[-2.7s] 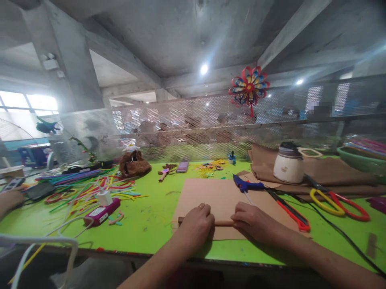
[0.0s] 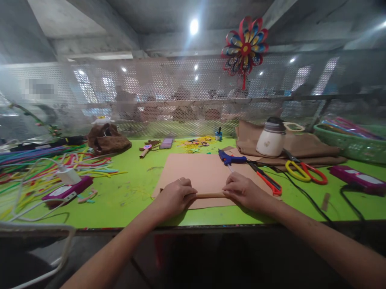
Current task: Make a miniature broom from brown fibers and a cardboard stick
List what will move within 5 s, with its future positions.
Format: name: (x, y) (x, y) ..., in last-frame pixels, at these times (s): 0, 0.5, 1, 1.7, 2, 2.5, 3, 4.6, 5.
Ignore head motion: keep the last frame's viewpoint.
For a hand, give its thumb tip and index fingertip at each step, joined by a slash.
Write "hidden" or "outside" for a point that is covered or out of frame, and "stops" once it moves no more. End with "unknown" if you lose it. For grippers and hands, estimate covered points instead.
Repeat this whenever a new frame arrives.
miniature broom of brown fibers rolled in cardboard: (199, 195) (198, 194) (198, 193) (195, 191) (196, 189) (196, 189) (195, 190) (192, 177) (193, 171)
left hand: (197, 196)/(197, 199) (196, 192)/(196, 195) (196, 192)/(194, 196) (194, 191)/(193, 197) (196, 190)/(191, 195) (195, 189)/(191, 195) (195, 190)/(190, 195) (188, 176)/(188, 181) (189, 172)/(189, 176)
right hand: (225, 193)/(225, 196) (225, 194)/(227, 197) (221, 193)/(226, 199) (219, 187)/(226, 190) (219, 184)/(224, 191) (222, 188)/(227, 193) (222, 190)/(223, 193) (209, 177)/(212, 183) (208, 173)/(206, 177)

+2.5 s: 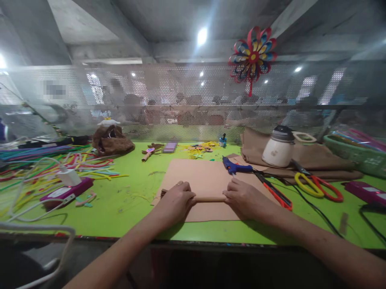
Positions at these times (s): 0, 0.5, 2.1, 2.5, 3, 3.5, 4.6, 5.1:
miniature broom of brown fibers rolled in cardboard: (198, 198) (197, 199) (195, 185) (196, 178) (194, 183) (193, 181) (196, 170) (192, 168)
left hand: (197, 198)/(193, 204) (197, 199)/(192, 204) (190, 184)/(191, 189) (192, 179)/(192, 183) (190, 182)/(190, 188) (189, 181)/(192, 185) (200, 166)/(202, 176) (196, 165)/(196, 169)
right hand: (226, 198)/(231, 205) (226, 200)/(227, 204) (213, 186)/(216, 192) (212, 181)/(210, 185) (211, 187)/(215, 195) (210, 187)/(212, 193) (212, 186)/(209, 182) (209, 187)/(203, 176)

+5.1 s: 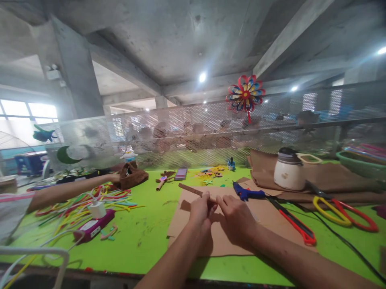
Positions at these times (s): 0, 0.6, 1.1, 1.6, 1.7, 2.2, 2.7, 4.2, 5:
left hand: (209, 193)/(210, 197) (206, 192)/(209, 196) (207, 191)/(210, 196) (210, 187)/(213, 195) (211, 187)/(213, 194) (211, 188)/(213, 193) (210, 189)/(213, 194) (214, 189)/(214, 188) (206, 189)/(209, 191)
right hand: (224, 216)/(217, 204) (225, 217)/(217, 204) (222, 218)/(214, 204) (221, 214)/(219, 213) (221, 213)/(218, 214) (220, 204)/(222, 212) (219, 207)/(219, 212) (221, 202)/(221, 205) (220, 214)/(215, 210)

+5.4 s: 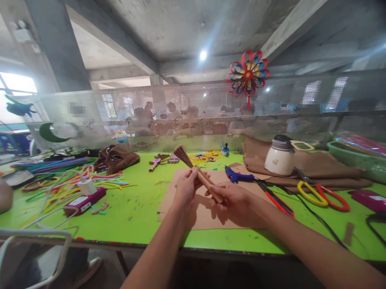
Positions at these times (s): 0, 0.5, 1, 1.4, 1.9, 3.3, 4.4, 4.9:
miniature broom of brown fibers rolled in cardboard: (198, 173) (203, 174) (203, 174) (203, 171) (199, 172) (197, 175) (197, 184) (193, 180)
left hand: (199, 169)/(202, 172) (206, 169)/(209, 173) (206, 169)/(210, 173) (205, 170)/(210, 174) (199, 168)/(202, 171) (195, 170)/(198, 172) (199, 174)/(197, 179) (196, 171)/(196, 177)
right hand: (211, 186)/(210, 197) (212, 183)/(207, 193) (212, 182)/(208, 194) (212, 182)/(211, 192) (213, 185)/(212, 195) (214, 182)/(211, 196) (218, 180)/(218, 186) (218, 182)/(215, 179)

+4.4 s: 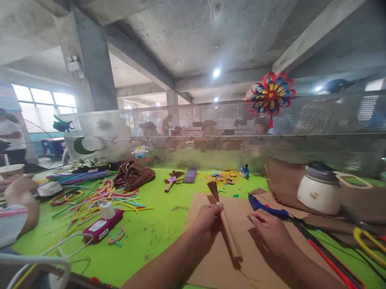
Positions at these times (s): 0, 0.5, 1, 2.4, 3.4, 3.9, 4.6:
miniature broom of brown fibers rolled in cardboard: (223, 217) (219, 213) (219, 214) (218, 209) (217, 213) (217, 210) (221, 212)
blue hot glue gun: (262, 208) (262, 208) (262, 208) (262, 208) (260, 208) (269, 199) (268, 204)
left hand: (224, 204)/(222, 211) (222, 202)/(222, 208) (220, 202)/(220, 210) (219, 196)/(215, 205) (219, 200)/(217, 207) (216, 198)/(216, 202) (222, 200)/(221, 201)
right hand: (248, 215)/(247, 222) (249, 219)/(243, 213) (235, 228)/(224, 217) (278, 205)/(271, 205) (275, 214)/(263, 206) (271, 206)/(266, 196) (276, 212)/(266, 216)

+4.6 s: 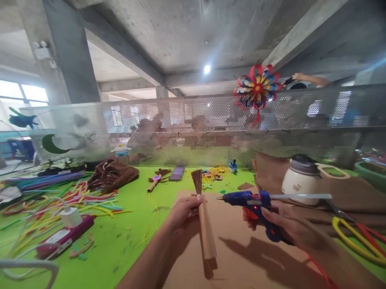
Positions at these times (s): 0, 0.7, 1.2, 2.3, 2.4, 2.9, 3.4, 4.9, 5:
miniature broom of brown fibers rolled in cardboard: (203, 213) (210, 221) stops
blue hot glue gun: (250, 201) (246, 203) (245, 205) stops
left hand: (204, 200)/(203, 201) (213, 205)/(216, 208) (214, 205)/(216, 209) (213, 205)/(216, 209) (214, 205)/(216, 210) (213, 205)/(216, 208) (214, 205)/(217, 209) (213, 205)/(214, 211) (213, 205)/(214, 211)
right hand: (258, 210)/(248, 215) (255, 212)/(249, 226) (255, 215)/(252, 228) (256, 216)/(254, 229) (256, 214)/(254, 228) (257, 217)/(257, 232) (257, 217)/(257, 232) (257, 219)/(253, 233) (256, 217)/(253, 231)

